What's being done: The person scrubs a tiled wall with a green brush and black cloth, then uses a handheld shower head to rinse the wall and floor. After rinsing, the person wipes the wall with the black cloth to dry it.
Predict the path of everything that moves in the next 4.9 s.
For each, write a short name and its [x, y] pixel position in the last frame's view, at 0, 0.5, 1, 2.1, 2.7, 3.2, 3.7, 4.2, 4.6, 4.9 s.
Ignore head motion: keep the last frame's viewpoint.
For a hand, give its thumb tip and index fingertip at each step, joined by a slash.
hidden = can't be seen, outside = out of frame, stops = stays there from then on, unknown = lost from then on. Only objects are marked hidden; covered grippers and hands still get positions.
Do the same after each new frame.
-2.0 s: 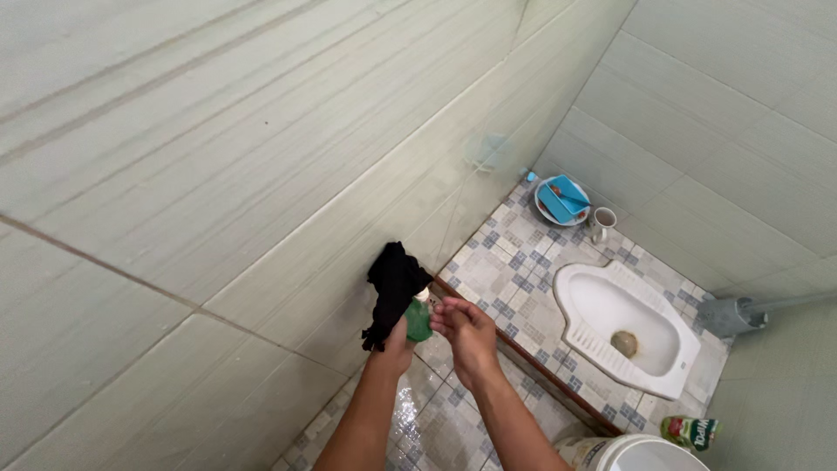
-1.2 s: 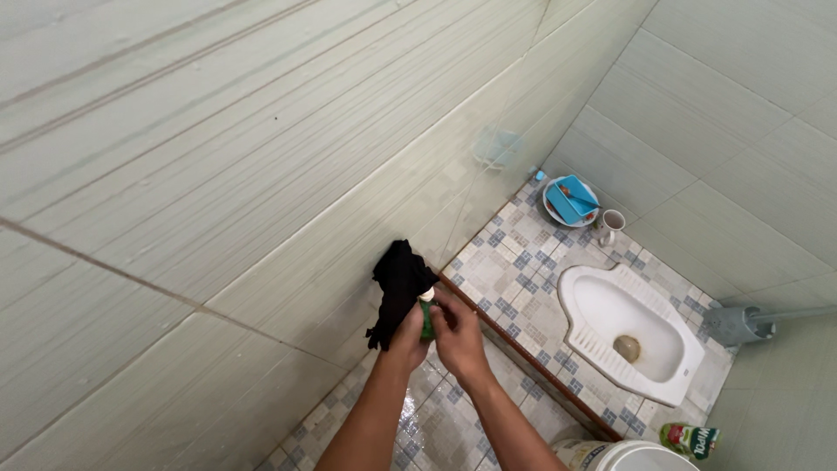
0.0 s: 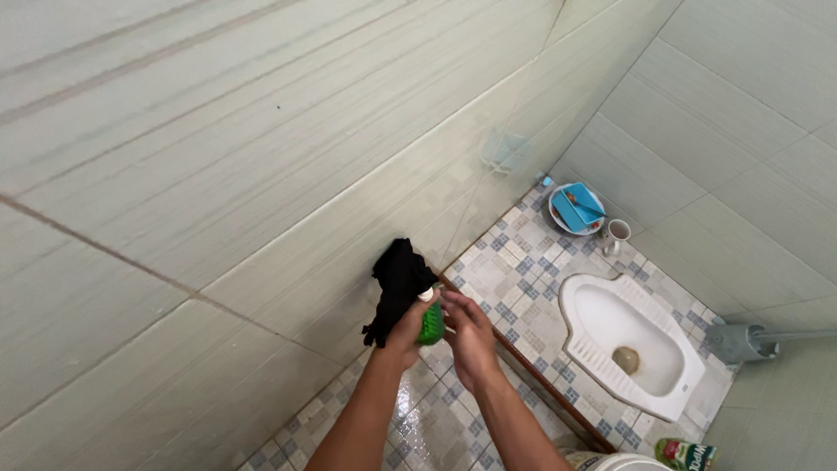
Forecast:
green scrub brush: [430, 324] [426, 323] [429, 322] [467, 321] [494, 383] [500, 454] [421, 291] stops
left hand: [433, 292]/[441, 290] [418, 292]/[436, 303] [413, 292]/[440, 303] [419, 301]/[406, 268] [412, 298]/[419, 267] [430, 291]/[423, 277] [514, 320]/[513, 295] [455, 385]/[448, 351] outside unknown
right hand: [452, 305]/[443, 295] [445, 305]/[439, 295] [451, 300]/[439, 293] [495, 302]/[465, 302] [521, 375]/[512, 383] [517, 444]/[543, 444] [531, 322]/[571, 312] [559, 383]/[584, 369] [476, 360]/[489, 327] outside

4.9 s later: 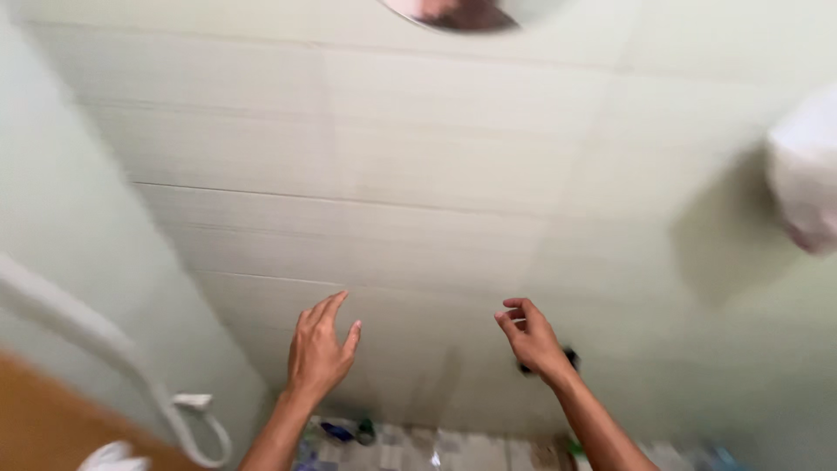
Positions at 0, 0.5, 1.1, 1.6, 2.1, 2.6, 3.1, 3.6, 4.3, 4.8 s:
left hand: [356, 323]/[342, 291] outside unknown
right hand: [498, 315]/[504, 307] outside unknown

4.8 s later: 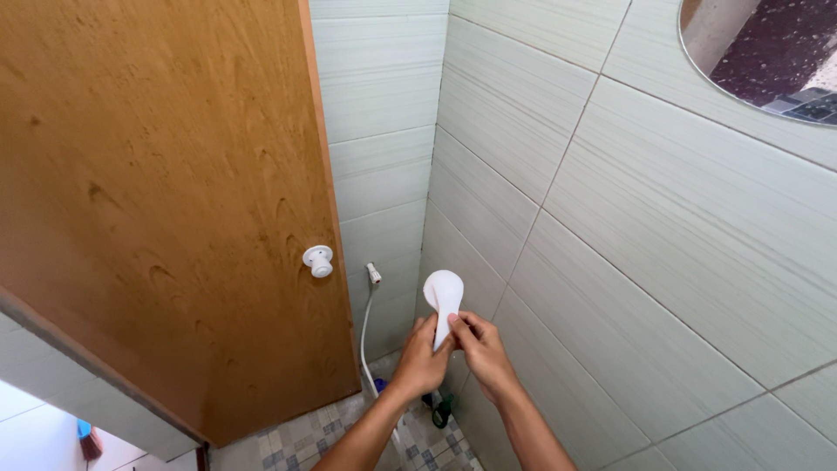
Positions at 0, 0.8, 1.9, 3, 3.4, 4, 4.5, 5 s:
white handheld shower head: [446, 302] [436, 322] [452, 322] [457, 318] [457, 303] [456, 274] [454, 275] [460, 286]
left hand: [452, 333]/[451, 323] [443, 355]/[442, 346] [433, 349]/[414, 359] [420, 346]/[407, 348] [417, 332]/[410, 332] [408, 289]/[392, 290] [408, 293]/[411, 295] [409, 286]/[406, 297]
right hand: [453, 318]/[441, 319] [434, 342]/[429, 345] [448, 337]/[447, 334] [452, 331]/[452, 333] [453, 316]/[450, 318] [454, 279]/[451, 289] [453, 279]/[452, 290] [459, 290]/[457, 301]

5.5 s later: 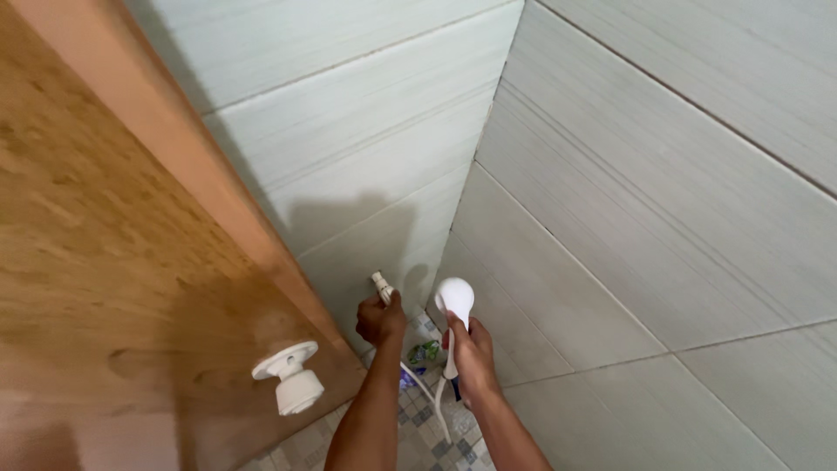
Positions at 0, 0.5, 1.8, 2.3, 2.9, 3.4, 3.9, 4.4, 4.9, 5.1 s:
white handheld shower head: [456, 306] [461, 316] outside outside outside outside outside outside outside hidden
left hand: [396, 292]/[388, 300] [393, 295]/[395, 298] outside outside outside outside outside unknown
right hand: [453, 315]/[448, 332] [456, 325]/[450, 337] outside outside outside outside outside unknown

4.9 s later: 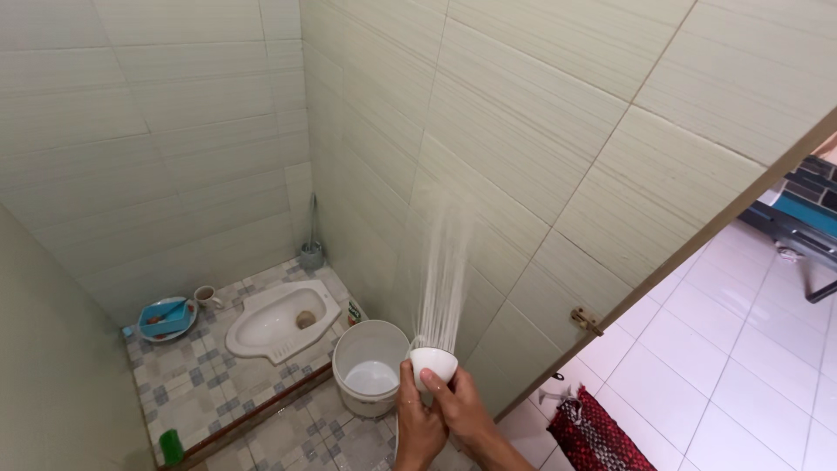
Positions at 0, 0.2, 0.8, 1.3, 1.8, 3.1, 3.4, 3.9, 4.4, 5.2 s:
white handheld shower head: [432, 369] [440, 372] [460, 381] [437, 363] [411, 374] [413, 374] [413, 367] [388, 346] [369, 335] [397, 347]
left hand: [442, 379]/[425, 359] [455, 383]/[432, 357] [474, 390]/[451, 365] [427, 375]/[421, 355] [403, 397]/[397, 368] [410, 392]/[408, 381] [410, 386]/[406, 376] [383, 358]/[385, 354] [361, 346]/[363, 342] [394, 359]/[397, 354]
right hand: [424, 374]/[417, 368] [424, 386]/[422, 359] [433, 400]/[439, 365] [437, 353]/[433, 361] [410, 346]/[410, 382] [401, 374]/[416, 378] [402, 368]/[419, 373] [378, 342]/[393, 347] [358, 329]/[374, 339] [384, 330]/[398, 343]

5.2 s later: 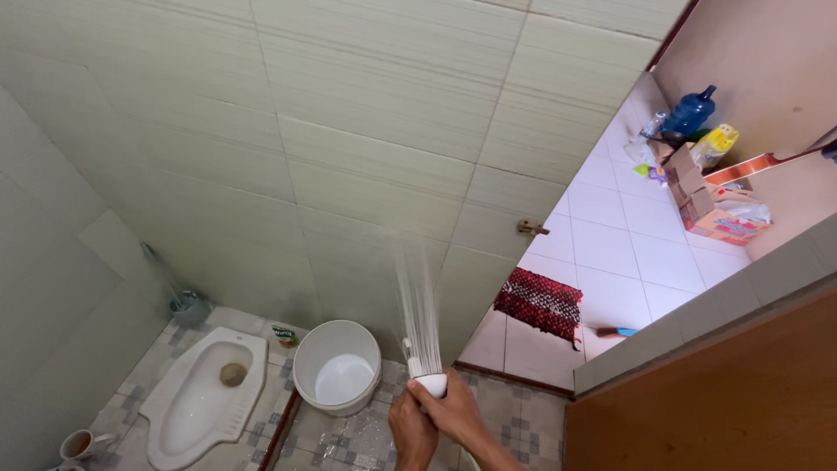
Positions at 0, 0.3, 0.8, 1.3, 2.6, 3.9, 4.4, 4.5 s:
white handheld shower head: [428, 383] [462, 385] [555, 389] [609, 390] [587, 393] [396, 447] [394, 455] [388, 458]
left hand: [428, 394]/[425, 387] [459, 391]/[454, 388] [550, 385]/[538, 373] [599, 390]/[583, 373] [576, 397]/[559, 380] [388, 441]/[372, 432] stops
right hand: [412, 381]/[426, 379] [445, 388]/[463, 385] [544, 392]/[541, 378] [606, 400]/[597, 382] [576, 415]/[569, 385] [394, 440]/[384, 447] [393, 457]/[388, 454] [385, 465]/[383, 458]

